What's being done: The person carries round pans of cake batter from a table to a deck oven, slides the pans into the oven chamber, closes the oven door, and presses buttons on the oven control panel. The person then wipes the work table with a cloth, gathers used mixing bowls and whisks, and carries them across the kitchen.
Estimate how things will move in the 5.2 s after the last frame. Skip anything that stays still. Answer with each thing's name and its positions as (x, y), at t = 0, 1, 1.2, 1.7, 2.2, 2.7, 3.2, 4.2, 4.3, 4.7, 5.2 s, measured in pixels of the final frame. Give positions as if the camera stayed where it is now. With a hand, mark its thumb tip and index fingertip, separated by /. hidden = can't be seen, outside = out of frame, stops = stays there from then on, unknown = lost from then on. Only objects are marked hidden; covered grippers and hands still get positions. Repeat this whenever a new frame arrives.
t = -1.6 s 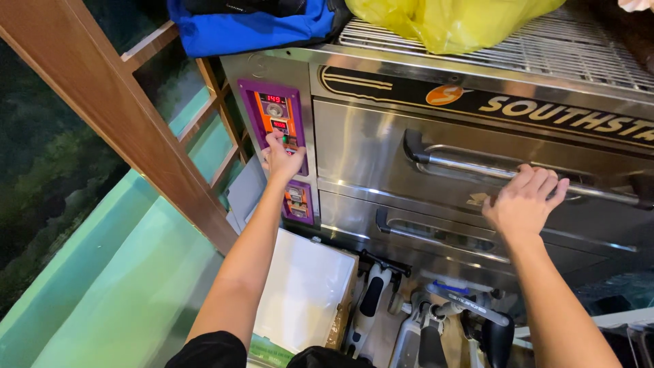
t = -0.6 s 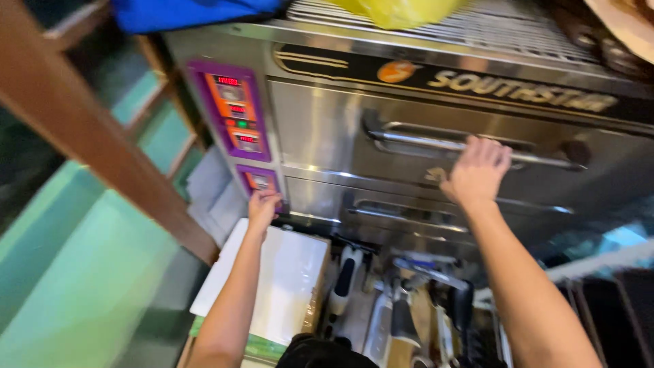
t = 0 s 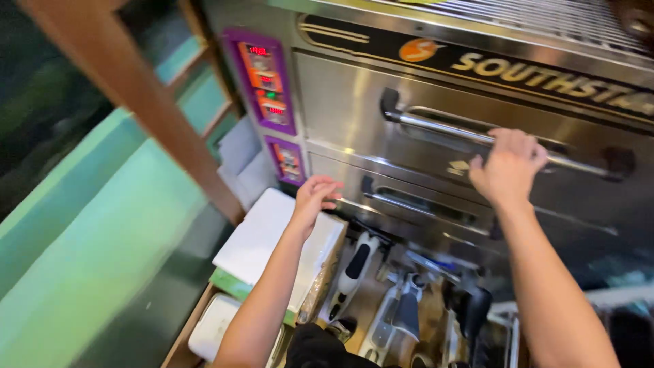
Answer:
left hand: (330, 185)/(329, 181) outside outside unknown
right hand: (476, 161)/(493, 139) (349, 241)/(342, 228) outside/(334, 363) outside outside unknown

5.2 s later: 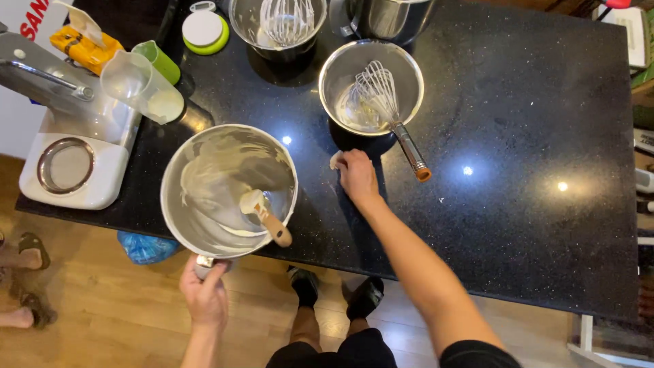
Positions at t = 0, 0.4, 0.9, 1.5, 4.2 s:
crumpled white tissue: (336, 160) (345, 164) (374, 186) (370, 222) hidden
batter-coated steel mixer bowl with spatula: (230, 191) (229, 187) (230, 181) (237, 173) (237, 194)
left hand: (220, 264)/(211, 248) (224, 260)/(220, 244) (228, 250)/(226, 237) (227, 238)/(225, 224) (214, 251)/(209, 239)
right hand: (338, 170)/(339, 170) (349, 173)/(342, 176) (381, 194)/(377, 190) (375, 228)/(373, 226) (493, 116)/(495, 116)

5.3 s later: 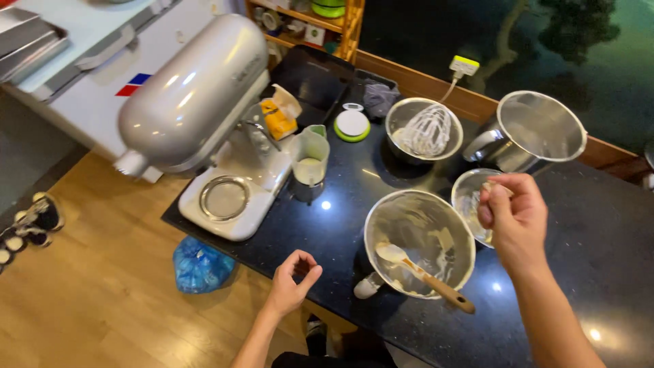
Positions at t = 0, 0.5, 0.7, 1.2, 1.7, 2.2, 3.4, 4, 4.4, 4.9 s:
green and white kitchen scale: (352, 125) (352, 125) (352, 125) (352, 125) (352, 125) (352, 125) (352, 125) (366, 96) (370, 74) outside
dark grey cloth: (379, 98) (379, 98) (379, 98) (379, 98) (379, 98) (379, 98) (379, 98) (380, 103) (380, 108) (388, 85)
left hand: (320, 270)/(314, 267) (247, 281)/(244, 280) (181, 282)/(180, 282) (21, 264)/(25, 264) (56, 110)/(61, 110) (172, 45)/(175, 49) (398, 42)/(397, 45) (373, 81)/(386, 85) (373, 91)/(382, 93) (409, 64)/(412, 68)
right hand: (495, 187)/(493, 181) (312, 171)/(308, 179) (228, 209)/(235, 215) (141, 225)/(139, 234) (133, 101)/(126, 105) (215, 45)/(207, 44) (378, 61)/(380, 67) (356, 115)/(365, 139) (355, 125)/(361, 135) (380, 74)/(386, 81)

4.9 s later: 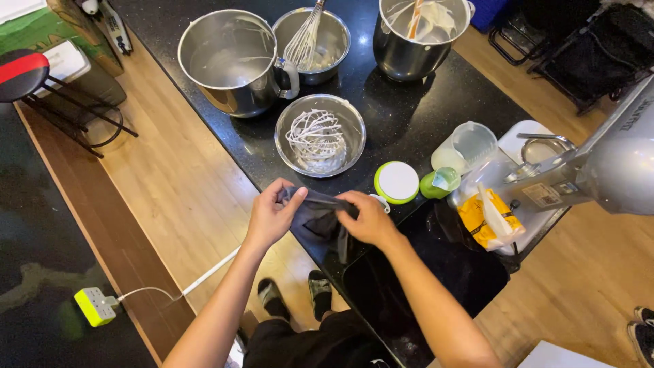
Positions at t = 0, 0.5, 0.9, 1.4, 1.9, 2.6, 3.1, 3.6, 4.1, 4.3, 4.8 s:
dark grey cloth: (321, 213) (324, 201) (319, 166) (322, 188) (323, 204) (327, 207) (327, 213) (334, 187) (338, 194) (332, 205) (333, 184)
left hand: (305, 191)/(297, 194) (298, 172)/(284, 182) (256, 135)/(249, 155) (254, 153)/(254, 167) (273, 172)/(269, 186) (318, 228)/(311, 189) (295, 205)/(276, 193) (270, 202)/(270, 204) (262, 194)/(266, 192) (268, 200)/(279, 204) (254, 189)/(254, 187)
right hand: (339, 213)/(336, 201) (366, 185)/(361, 181) (385, 148)/(381, 140) (384, 165)/(390, 153) (358, 177)/(371, 166) (335, 241)/(341, 191) (348, 208)/(373, 191) (380, 180)/(391, 171) (396, 165)/(406, 155) (397, 166)/(408, 160) (409, 158)/(425, 156)

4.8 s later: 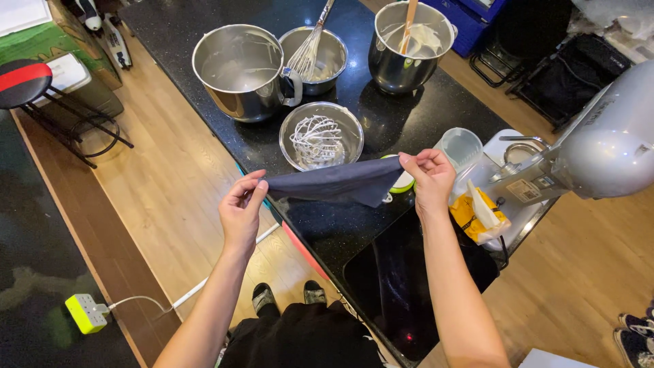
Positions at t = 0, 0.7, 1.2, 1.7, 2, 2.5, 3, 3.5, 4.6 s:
green and white kitchen scale: (401, 179) (401, 179) (401, 179) (401, 179) (401, 179) (401, 179) (382, 172) (384, 165) (382, 196)
dark grey cloth: (335, 184) (332, 203) (333, 214) (329, 217) (308, 229) (346, 236) (348, 233) (355, 228) (375, 217)
left hand: (263, 185)/(262, 184) (273, 201)/(274, 201) (294, 241)/(286, 241) (316, 242)/(306, 247) (302, 257)/(303, 254) (329, 246)/(316, 234) (331, 239)/(321, 227) (339, 234)/(328, 223) (301, 237)/(299, 235)
right hand: (405, 159)/(419, 157) (378, 160)/(387, 160) (372, 211)/(384, 204) (348, 202)/(358, 193) (305, 244)/(311, 225) (364, 202)/(371, 182) (377, 175)/(387, 156) (373, 178)/(389, 152) (415, 181)/(445, 183)

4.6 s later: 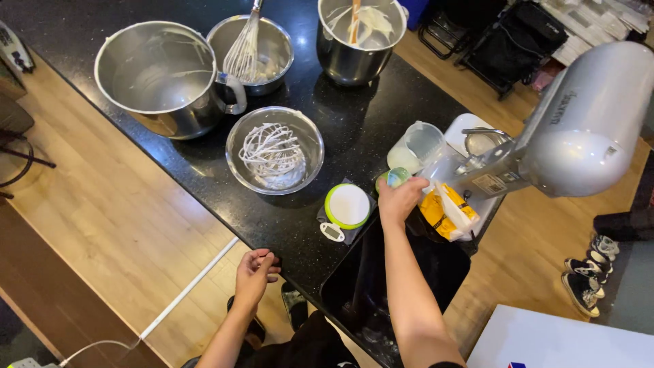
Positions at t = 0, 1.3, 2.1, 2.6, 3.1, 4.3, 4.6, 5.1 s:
small green measuring cup: (393, 181) (257, 190) hidden hidden hidden hidden hidden hidden
clear plastic measuring jug: (416, 148) (416, 148) (416, 148) (416, 148) (415, 139) (394, 157) (387, 156) (386, 154)
steel bowl with whisk attachment: (275, 150) (275, 150) (275, 150) (275, 150) (277, 141) (286, 142) (251, 90) outside
left hand: (269, 256)/(267, 253) (160, 272)/(165, 273) (153, 194)/(158, 193) (248, 179)/(251, 172) (237, 173)/(238, 170) (250, 171)/(254, 162) (207, 132)/(209, 123) (99, 51)/(95, 54)
right hand: (382, 179)/(412, 179) (251, 193)/(272, 184) (174, 210)/(183, 201) (305, 194)/(313, 195) (402, 116)/(455, 122) (426, 147)/(432, 147) (408, 117)/(414, 115) (304, 80)/(307, 76)

